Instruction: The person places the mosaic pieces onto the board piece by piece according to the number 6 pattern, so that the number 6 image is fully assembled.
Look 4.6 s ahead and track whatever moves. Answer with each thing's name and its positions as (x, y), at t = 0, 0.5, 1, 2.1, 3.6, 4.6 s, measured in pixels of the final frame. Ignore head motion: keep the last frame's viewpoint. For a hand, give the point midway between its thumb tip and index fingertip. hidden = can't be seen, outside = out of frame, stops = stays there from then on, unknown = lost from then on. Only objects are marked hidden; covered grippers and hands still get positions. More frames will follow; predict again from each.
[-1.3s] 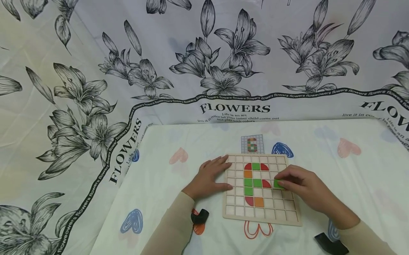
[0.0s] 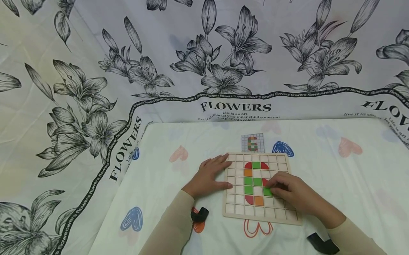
right hand: (265, 190) (265, 187) (267, 181) (285, 174) (318, 193) (319, 209)

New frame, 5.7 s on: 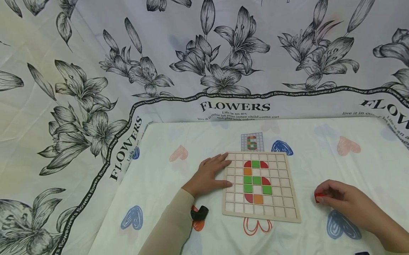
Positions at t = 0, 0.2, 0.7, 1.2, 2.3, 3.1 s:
red quarter-circle mosaic tile: (319, 196) (315, 194) (300, 192) (286, 191) (267, 198) (267, 198)
right hand: (314, 199) (310, 196) (299, 193) (284, 192) (267, 197) (266, 197)

